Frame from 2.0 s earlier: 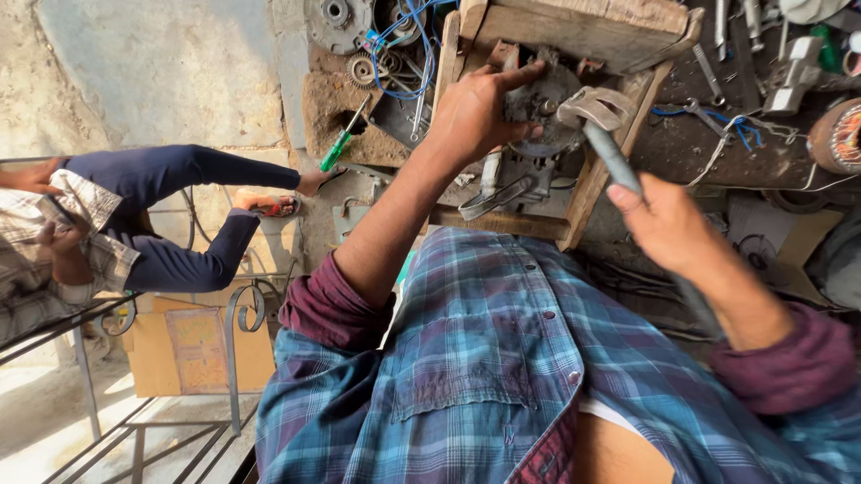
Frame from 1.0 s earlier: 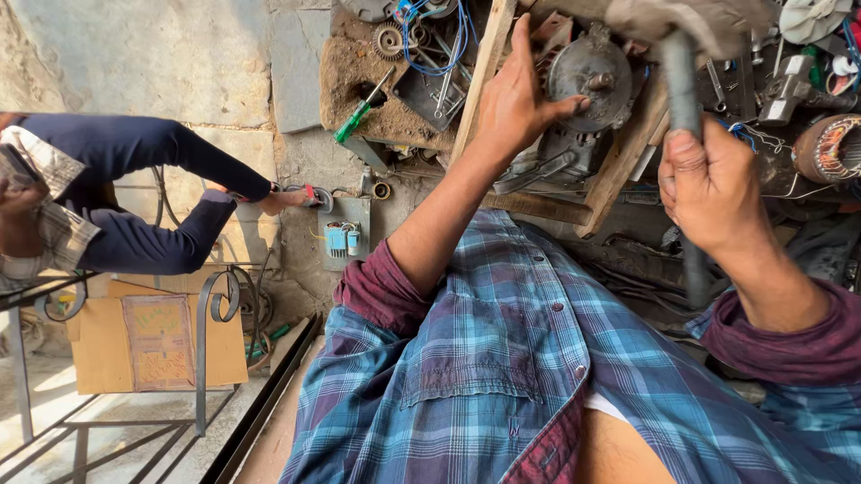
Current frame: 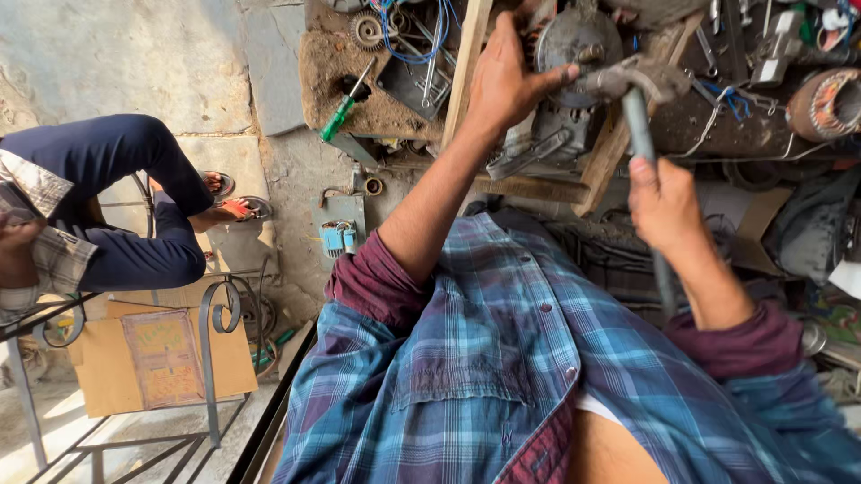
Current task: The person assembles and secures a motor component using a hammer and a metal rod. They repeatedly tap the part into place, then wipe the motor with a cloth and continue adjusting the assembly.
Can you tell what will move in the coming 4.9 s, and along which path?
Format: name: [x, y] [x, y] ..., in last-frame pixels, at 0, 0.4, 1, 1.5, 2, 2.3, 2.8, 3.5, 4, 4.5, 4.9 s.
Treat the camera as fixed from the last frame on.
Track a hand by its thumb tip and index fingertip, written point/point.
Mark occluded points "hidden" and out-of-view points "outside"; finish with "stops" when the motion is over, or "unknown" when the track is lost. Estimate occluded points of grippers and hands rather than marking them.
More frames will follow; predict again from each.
claw hammer with gray metal handle: [639, 130] [653, 123] [674, 83] [622, 85] [611, 91] [659, 114] [674, 96] [590, 86] [690, 135] [790, 52] [710, 92]
left hand: [571, 67]/[519, 16] [574, 65]/[525, 13] [579, 60]/[530, 20] [517, 150]/[473, 103] [454, 161]/[423, 132] [509, 118]/[496, 84] [566, 86]/[570, 35] [488, 114]/[460, 76] [480, 136]/[465, 110] [524, 124]/[510, 98] [467, 137]/[438, 112]
right hand: [650, 154]/[647, 190] [645, 149]/[646, 186] [691, 103]/[677, 147] [620, 113]/[627, 156] [616, 121]/[626, 157] [653, 143]/[646, 178] [690, 116]/[675, 158] [606, 110]/[609, 146] [684, 156]/[662, 183] [762, 95]/[766, 106] [775, 11]/[781, 8]

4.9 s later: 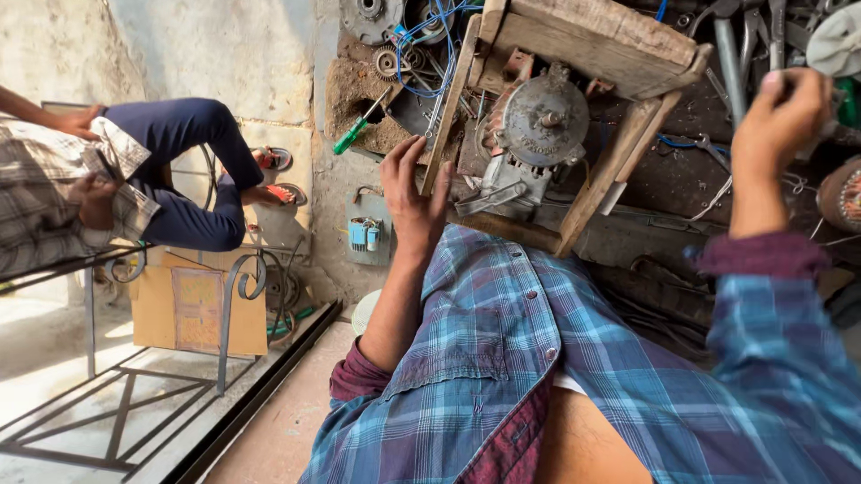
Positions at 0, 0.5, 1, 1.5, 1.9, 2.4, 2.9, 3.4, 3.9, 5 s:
claw hammer with gray metal handle: [732, 74] [732, 74] [732, 74] [732, 74] [732, 74] [732, 74] [703, 96] [763, 162] [627, 177] [557, 204]
left hand: [446, 165]/[421, 141] [364, 131]/[351, 113] [404, 164]/[404, 154] [446, 170]/[447, 167] [454, 149]/[443, 123] [566, 135]/[558, 125] [543, 158]/[534, 95] [544, 169]/[540, 89] [536, 170]/[536, 90] [447, 157]/[442, 139]
right hand: [768, 89]/[775, 87] [549, 119]/[546, 115] [562, 107]/[581, 123] [565, 117]/[592, 139] [664, 164]/[679, 176] [659, 197]/[679, 199] [693, 141]/[717, 130] [741, 221]/[711, 253] [633, 233]/[653, 260] [574, 243]/[598, 259]

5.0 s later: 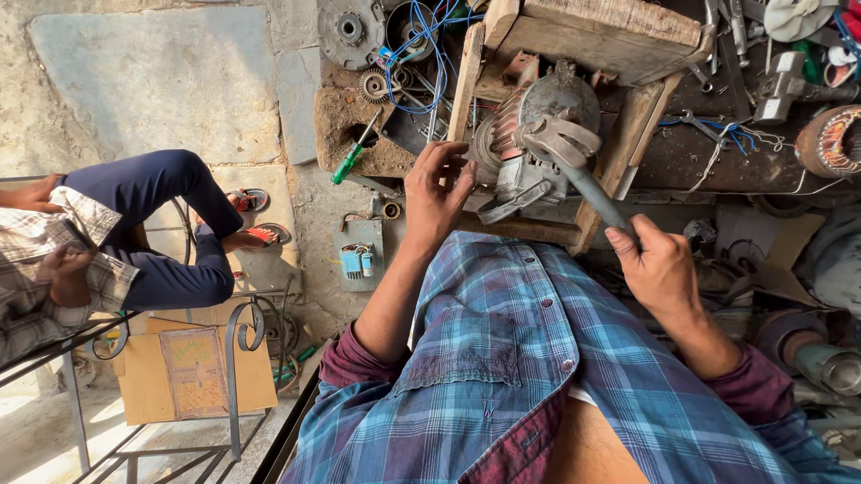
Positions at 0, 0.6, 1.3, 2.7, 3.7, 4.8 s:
claw hammer with gray metal handle: [595, 196] [715, 146] [723, 102] stops
left hand: [474, 165]/[465, 147] [428, 163]/[423, 156] [460, 181]/[452, 170] outside [365, 209]/[351, 204] [362, 244]/[357, 246]
right hand: [610, 232]/[634, 243] [702, 206]/[686, 227] [714, 100]/[739, 93] [745, 158]/[763, 163] [703, 175]/[708, 171] [639, 157]/[643, 145]

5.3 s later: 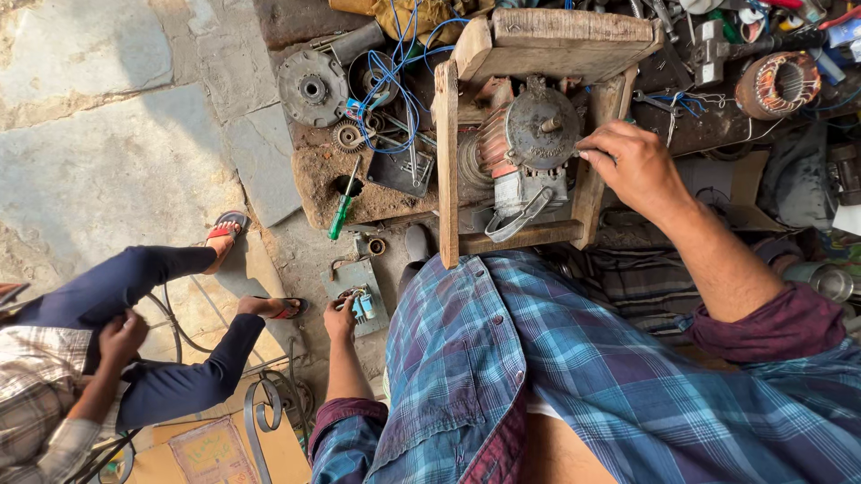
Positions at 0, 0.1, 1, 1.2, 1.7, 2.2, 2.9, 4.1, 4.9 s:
left hand: [351, 291]/[346, 295] [353, 289]/[348, 292] [356, 284]/[348, 290] [352, 295]/[342, 300] [362, 284]/[351, 289] [362, 278]/[356, 281] stops
right hand: [583, 156]/[583, 145] [583, 154]/[586, 142] [580, 149]/[577, 140] [577, 155]/[576, 150] [577, 158]/[577, 149] [560, 166]/[570, 149] [570, 164]/[571, 158] [542, 150]/[559, 164] [558, 132]/[572, 155]

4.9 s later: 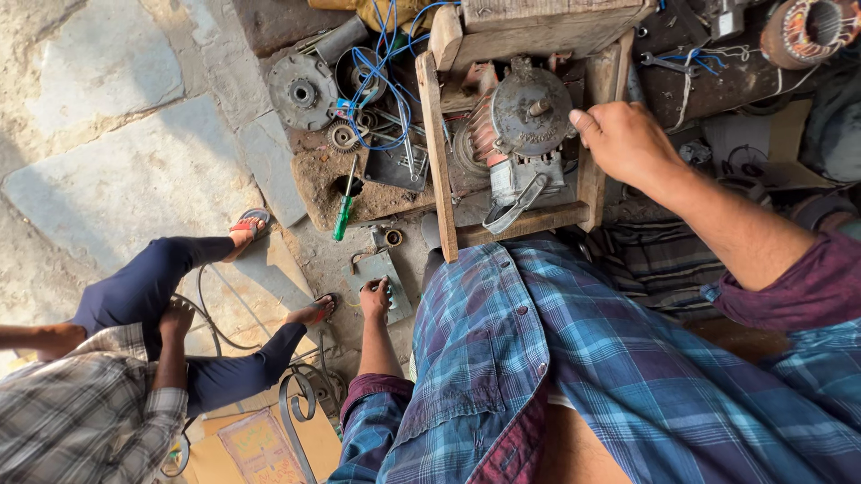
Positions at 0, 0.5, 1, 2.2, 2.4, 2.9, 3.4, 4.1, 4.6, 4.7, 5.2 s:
left hand: [388, 272]/[386, 275] [388, 269]/[385, 274] [383, 262]/[379, 265] [385, 262]/[381, 266] [387, 263]/[384, 266] [386, 263]/[382, 266] [385, 261]/[382, 264] [387, 258]/[382, 262] [394, 254]/[390, 257] [393, 251]/[389, 255] [414, 259]/[409, 257]
right hand: [574, 116]/[591, 139] [618, 132]/[610, 133] [616, 134]/[603, 127] [597, 134]/[599, 136] [572, 120]/[587, 142] [613, 135]/[608, 129] [604, 131]/[605, 127] [615, 133]/[612, 128] [711, 103]/[627, 120] [722, 121]/[638, 124] [681, 112]/[653, 134]

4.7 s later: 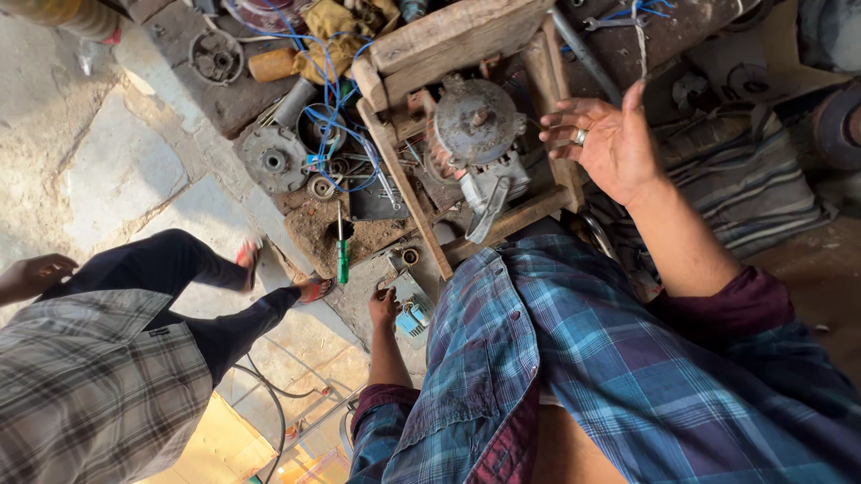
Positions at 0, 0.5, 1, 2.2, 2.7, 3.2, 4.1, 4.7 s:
dirty yellow cloth rag: [336, 38] [336, 38] [336, 38] [336, 38] outside outside [467, 55] [480, 37]
left hand: [394, 275]/[392, 279] [410, 280]/[407, 279] [454, 275]/[449, 279] [509, 312]/[505, 312] [499, 314]/[481, 317] outside [542, 39]/[526, 41] outside
right hand: [644, 85]/[566, 109] [614, 82]/[594, 109] [643, 74]/[649, 71] unknown

